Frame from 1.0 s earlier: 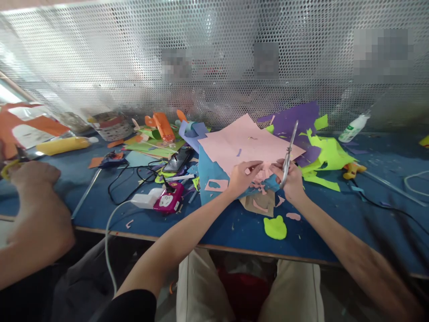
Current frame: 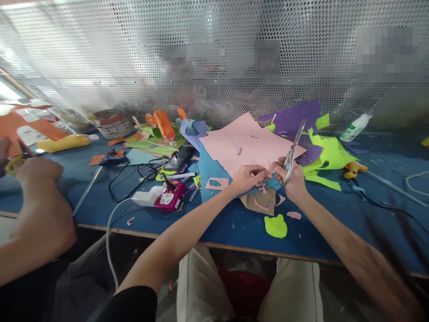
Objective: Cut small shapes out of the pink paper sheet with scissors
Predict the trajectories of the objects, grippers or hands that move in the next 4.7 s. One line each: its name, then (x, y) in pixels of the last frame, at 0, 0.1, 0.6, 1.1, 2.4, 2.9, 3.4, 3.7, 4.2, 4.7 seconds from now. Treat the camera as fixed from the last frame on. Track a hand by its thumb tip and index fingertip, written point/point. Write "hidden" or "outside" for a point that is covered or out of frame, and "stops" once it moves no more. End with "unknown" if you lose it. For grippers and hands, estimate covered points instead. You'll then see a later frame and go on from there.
metal scissors: (293, 152) (294, 151) (290, 153) (285, 158) (265, 175) (265, 175) (268, 176) (268, 176) (269, 170) (293, 157)
small pink paper cutout: (270, 168) (270, 168) (268, 168) (261, 166) (254, 161) (254, 161) (256, 162) (257, 163) (256, 161) (266, 172)
left hand: (269, 172)/(270, 178) (270, 172)/(269, 178) (266, 168)/(263, 175) (262, 163)/(260, 174) (256, 161)/(255, 171) (255, 162)/(255, 171) (259, 162)/(255, 172) (259, 163)/(255, 174) (256, 159)/(257, 168) (260, 170)/(256, 178)
right hand: (271, 165)/(279, 162) (271, 165)/(280, 162) (270, 165)/(277, 163) (274, 169)/(274, 169) (263, 188)/(262, 187) (266, 188)/(266, 190) (272, 188)/(267, 189) (272, 188)/(269, 190) (272, 179)/(268, 183) (272, 164)/(275, 166)

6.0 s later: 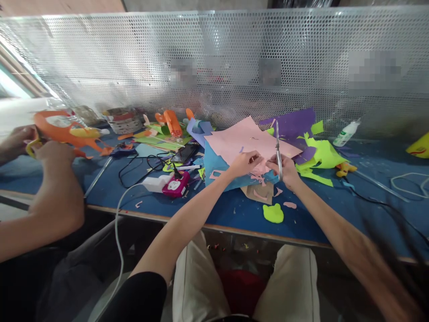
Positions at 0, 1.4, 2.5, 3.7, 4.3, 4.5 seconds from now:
metal scissors: (278, 152) hidden (278, 164) (279, 162) (284, 152) (286, 152)
small pink paper cutout: (263, 163) hidden (298, 192) stops
small pink paper piece: hidden hidden (259, 156) (257, 154) (267, 165) (267, 164)

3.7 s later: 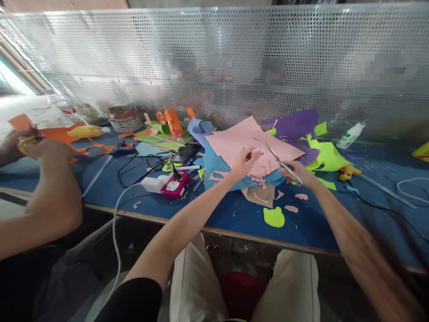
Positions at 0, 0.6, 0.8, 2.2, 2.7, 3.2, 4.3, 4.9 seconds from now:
metal scissors: (281, 164) (286, 154) (289, 153) (291, 154) (277, 165) stops
small pink paper piece: (258, 155) (268, 167) (268, 166) (264, 153) (263, 152) (265, 158) (266, 162) (266, 162)
left hand: (263, 152)/(261, 157) (269, 163)/(267, 167) (269, 163)/(266, 164) (266, 153)/(264, 161) (264, 152)/(261, 161) (267, 156)/(263, 163) (270, 157)/(267, 167) (270, 157)/(269, 166)
right hand: (276, 173)/(282, 173) (270, 164)/(281, 164) (272, 163)/(283, 163) (282, 160)/(281, 167) (274, 173)/(279, 175) (275, 174)/(276, 176) (278, 174)/(281, 182) (276, 174)/(278, 180)

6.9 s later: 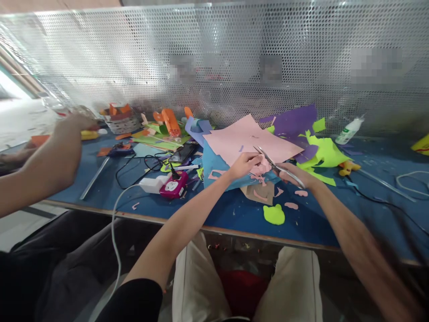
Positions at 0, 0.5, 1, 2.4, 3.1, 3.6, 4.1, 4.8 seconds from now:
metal scissors: (276, 166) (276, 166) (278, 150) (283, 159) (282, 165) stops
left hand: (265, 156)/(258, 166) (263, 155)/(255, 165) (265, 161)/(257, 170) (255, 155)/(257, 157) (266, 167)/(263, 165) (277, 186)/(276, 181) (278, 184)/(274, 184) (268, 172)/(270, 172)
right hand: (277, 174)/(278, 177) (270, 172)/(284, 175) (267, 162)/(272, 161) (286, 161)/(288, 160) (272, 164)/(272, 164) (302, 195)/(312, 197) (300, 198)/(310, 201) (290, 209)/(301, 213)

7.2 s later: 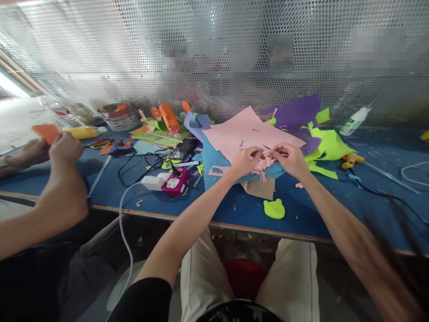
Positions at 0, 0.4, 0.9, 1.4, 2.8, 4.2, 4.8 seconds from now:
right hand: (269, 152)/(272, 154) (268, 153)/(271, 155) (268, 154)/(272, 156) (267, 155)/(271, 158) (269, 155)/(269, 155) (273, 154)/(270, 150) (280, 158)/(277, 162)

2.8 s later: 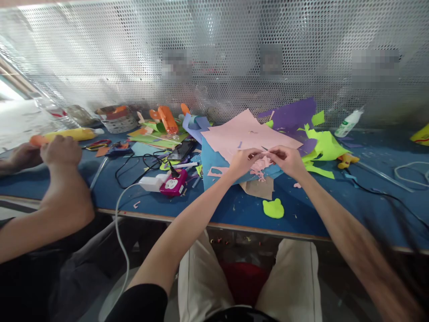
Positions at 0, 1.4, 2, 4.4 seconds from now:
small pink paper cutout: (265, 155) (267, 154) (267, 159) (295, 189)
left hand: (264, 155)/(265, 156) (265, 154)/(264, 154) (265, 159)/(265, 158) (281, 219)/(280, 201)
right hand: (267, 154)/(267, 155) (271, 154)/(269, 150) (279, 158)/(276, 162) unknown

